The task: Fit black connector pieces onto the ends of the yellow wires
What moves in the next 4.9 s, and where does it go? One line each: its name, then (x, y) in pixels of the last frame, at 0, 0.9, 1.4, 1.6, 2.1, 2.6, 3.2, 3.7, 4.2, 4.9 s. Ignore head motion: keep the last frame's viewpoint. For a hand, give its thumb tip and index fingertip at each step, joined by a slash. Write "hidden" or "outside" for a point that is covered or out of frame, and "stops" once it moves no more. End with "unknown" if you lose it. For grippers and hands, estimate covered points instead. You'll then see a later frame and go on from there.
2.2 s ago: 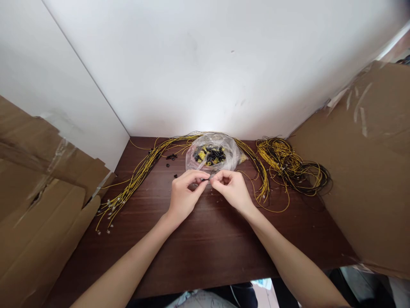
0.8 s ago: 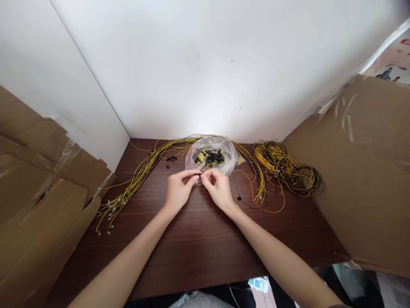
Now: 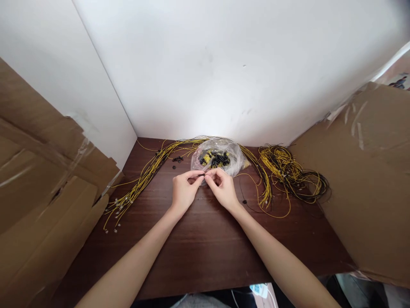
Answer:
left hand: (204, 177)/(204, 172) (205, 179)/(207, 174) (207, 179)/(207, 175) (206, 178)/(207, 174) (206, 177)/(208, 177) (207, 178)/(208, 179) (205, 178)/(208, 178) (207, 178)/(209, 180) (206, 180)/(207, 184) (208, 180)/(209, 183)
right hand: (207, 176)/(205, 178) (209, 177)/(212, 177) (208, 176)/(213, 178) (208, 176)/(211, 177) (212, 176)/(216, 176) (211, 177)/(215, 178) (210, 179)/(209, 180) (211, 179)/(211, 182) (210, 182)/(210, 187) (212, 180)/(210, 182)

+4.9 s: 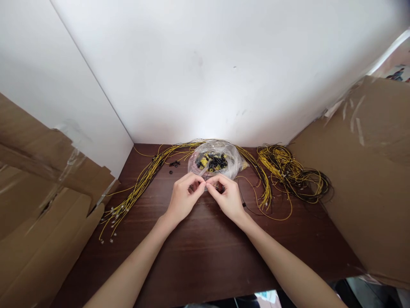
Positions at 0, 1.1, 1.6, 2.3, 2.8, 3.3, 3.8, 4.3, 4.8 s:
right hand: (208, 184)/(206, 187) (214, 167)/(211, 168) (214, 167)/(211, 168) (223, 162)/(221, 161) (221, 161)/(220, 161) (220, 162)/(219, 162) (207, 181)/(205, 182) stops

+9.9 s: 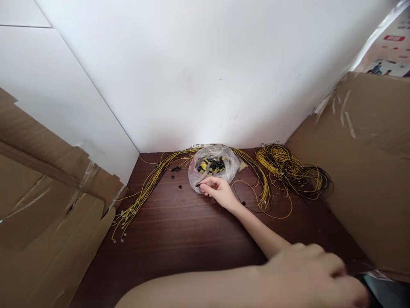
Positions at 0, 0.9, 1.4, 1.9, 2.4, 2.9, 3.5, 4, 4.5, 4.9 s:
right hand: (200, 187)/(200, 187) (211, 175)/(210, 175) (208, 180)/(207, 178) (208, 181)/(211, 180) (206, 183)/(211, 183) (208, 181)/(209, 181) (210, 182)/(210, 184) (211, 180)/(212, 183) (210, 180)/(211, 183) (208, 180)/(208, 182)

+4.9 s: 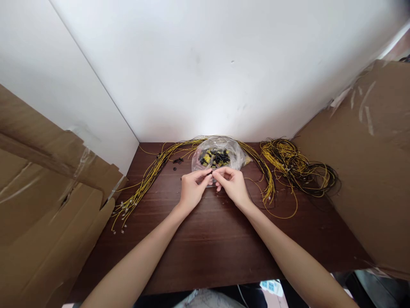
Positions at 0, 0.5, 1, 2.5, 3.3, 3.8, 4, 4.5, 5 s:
small black connector piece: (211, 173) (213, 173) (213, 174) (212, 173) (212, 173) (212, 174) (211, 172) (204, 168) (210, 172)
left hand: (212, 177)/(213, 170) (213, 177)/(213, 170) (215, 178)/(216, 173) (213, 175)/(213, 170) (213, 176)/(213, 170) (213, 176)/(214, 171) (210, 173)/(212, 169) (204, 167)/(206, 164) (207, 170)/(210, 167)
right hand: (212, 173)/(212, 175) (215, 172)/(217, 171) (214, 174)/(217, 174) (214, 172)/(214, 174) (215, 173)/(215, 176) (215, 174)/(213, 179) (214, 176)/(210, 177) (213, 182)/(205, 175) (215, 175)/(211, 177)

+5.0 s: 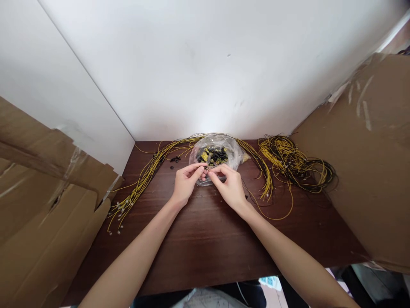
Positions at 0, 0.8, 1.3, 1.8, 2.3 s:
left hand: (205, 168)/(208, 165) (207, 170)/(214, 166) (197, 163)/(204, 164) (207, 170)/(216, 175) (197, 162)/(210, 164)

